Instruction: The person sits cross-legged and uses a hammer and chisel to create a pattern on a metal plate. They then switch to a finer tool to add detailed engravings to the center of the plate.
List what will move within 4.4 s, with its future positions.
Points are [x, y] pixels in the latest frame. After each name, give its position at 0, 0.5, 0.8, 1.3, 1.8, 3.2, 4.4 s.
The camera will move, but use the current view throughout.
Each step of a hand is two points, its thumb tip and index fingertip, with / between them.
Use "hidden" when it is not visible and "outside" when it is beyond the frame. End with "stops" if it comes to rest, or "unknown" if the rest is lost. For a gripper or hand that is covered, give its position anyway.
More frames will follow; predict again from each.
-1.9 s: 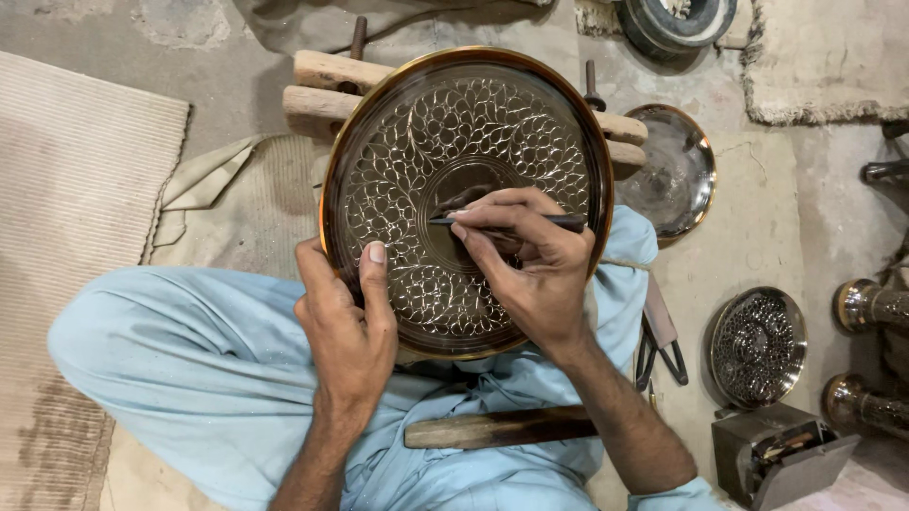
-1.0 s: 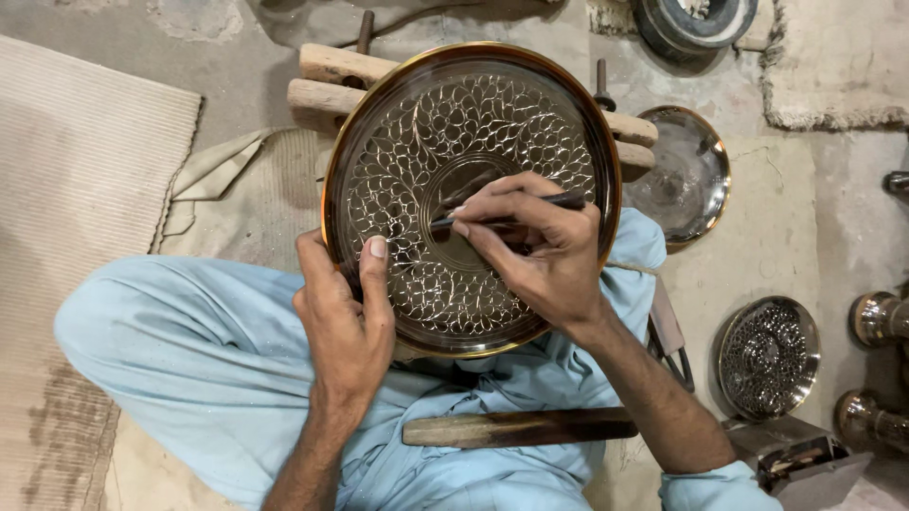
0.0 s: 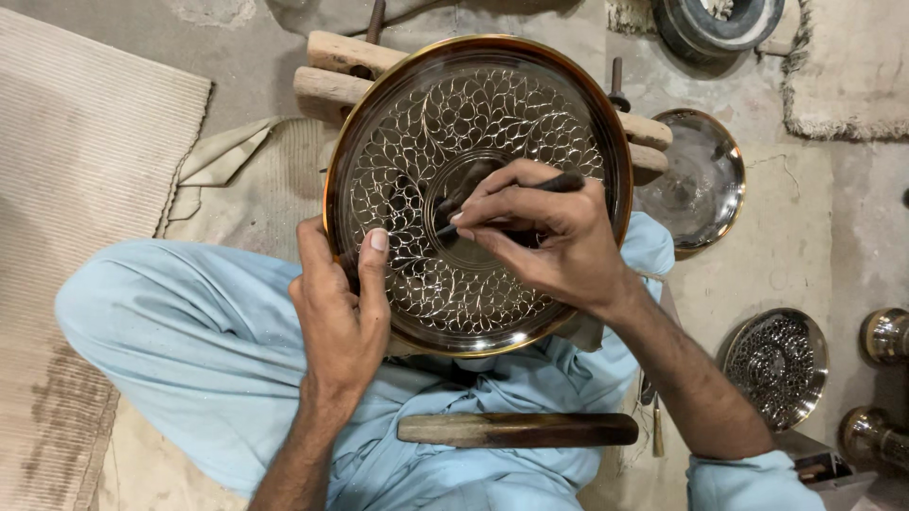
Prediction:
dark slim engraving tool: [511, 206] [514, 196] [513, 193] [516, 183] stops
left hand: [375, 234]/[358, 229] [375, 232]/[357, 225] [374, 207]/[346, 169] [388, 159]/[357, 95] [383, 164]/[355, 102] [384, 165]/[363, 94] [399, 158]/[379, 81]
right hand: [468, 231]/[462, 218] [466, 232]/[461, 216] [470, 222]/[465, 212] [468, 202]/[466, 187] [466, 201]/[465, 186] [462, 222]/[459, 206] [470, 229]/[463, 216]

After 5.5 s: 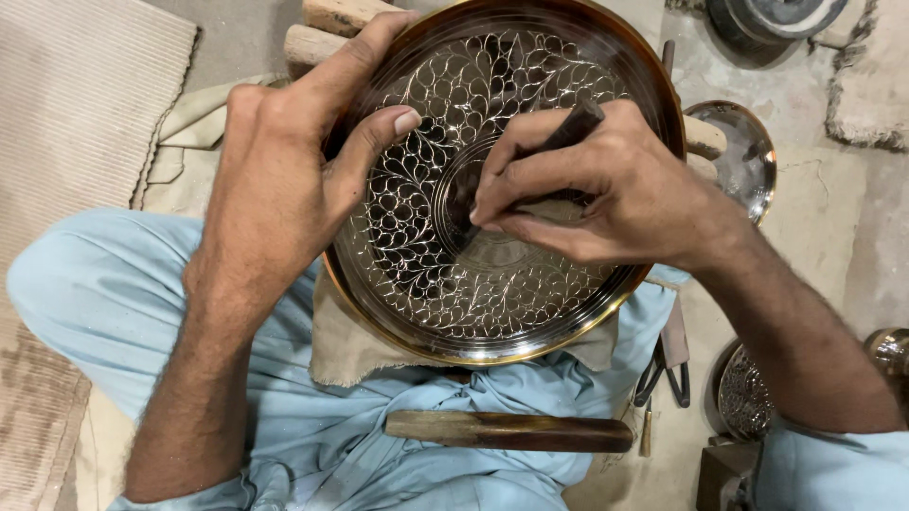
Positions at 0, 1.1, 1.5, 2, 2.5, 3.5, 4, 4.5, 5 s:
large engraved metal plate with gold rim: [503, 176] [501, 178] [502, 180] [501, 179] [501, 180] [495, 184] [483, 180] [476, 178] [473, 174]
dark slim engraving tool: [534, 169] [545, 173] [549, 179] [563, 183] [570, 190] [696, 150] [621, 103] [612, 90] [608, 96]
left hand: [413, 117]/[394, 21] [415, 112]/[396, 10] [415, 112]/[400, 12] [413, 113]/[400, 11] [405, 115]/[398, 11] [399, 95]/[386, 17] [385, 79]/[371, 9] stops
right hand: [494, 229]/[485, 213] [511, 241]/[498, 228] [518, 243]/[505, 232] [525, 248]/[513, 236] [536, 254]/[525, 243] [613, 173]/[612, 156] [545, 144]/[540, 129] [538, 140]/[528, 126] [537, 144]/[526, 131]

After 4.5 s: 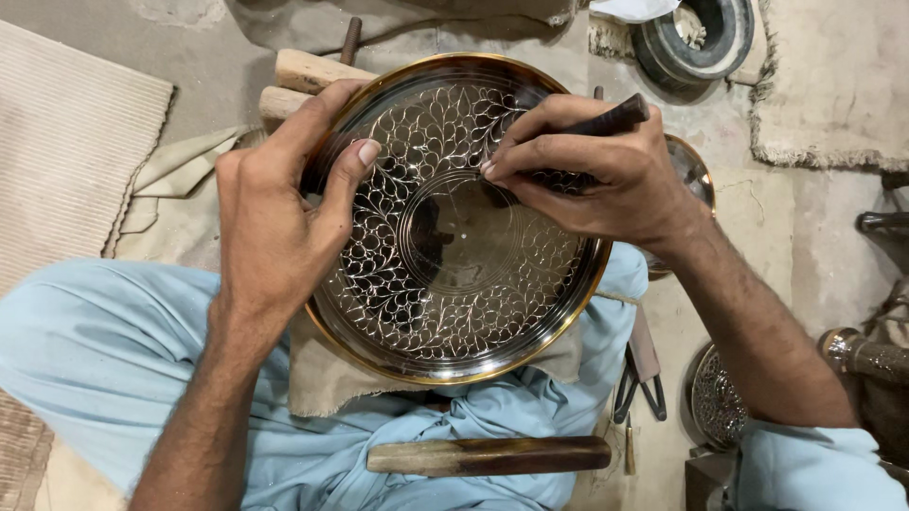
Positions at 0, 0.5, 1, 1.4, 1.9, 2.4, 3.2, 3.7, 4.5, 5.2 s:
dark slim engraving tool: [565, 139] [562, 144] [573, 149] [580, 159] [591, 182] [588, 186] [590, 217] [591, 222] [580, 203] [579, 217]
left hand: [369, 144]/[358, 85] [370, 141]/[358, 83] [371, 140]/[360, 83] [370, 138]/[359, 79] [368, 136]/[355, 88] [362, 140]/[348, 81] [359, 141]/[343, 82] [354, 141]/[334, 87] [336, 174]/[316, 127] [333, 175]/[308, 128]
right hand: [508, 182]/[499, 172] [507, 186]/[497, 176] [510, 189]/[506, 176] [516, 188]/[514, 179] [521, 195]/[519, 189] [523, 197]/[524, 188] [528, 211]/[529, 199] [531, 220]/[533, 207] [519, 207]/[518, 193] [521, 215]/[522, 201]

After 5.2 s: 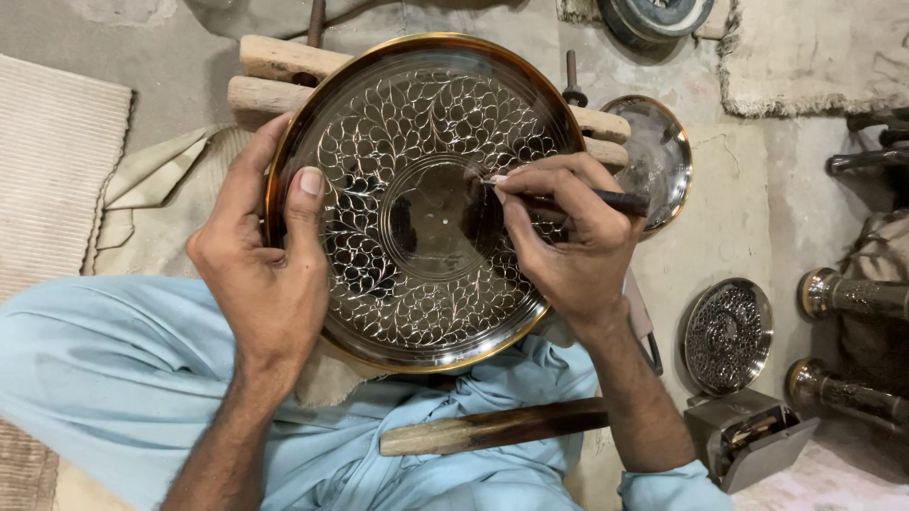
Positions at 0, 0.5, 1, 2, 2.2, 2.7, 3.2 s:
dark slim engraving tool: [565, 193] [565, 200] [566, 214] [560, 243] [558, 247] [553, 262] [550, 276]
right hand: [508, 196]/[507, 182] [508, 197]/[508, 183] [511, 210]/[510, 195] [505, 233]/[506, 220] [504, 239]/[506, 225] [498, 255]/[499, 239] [495, 272]/[494, 256]

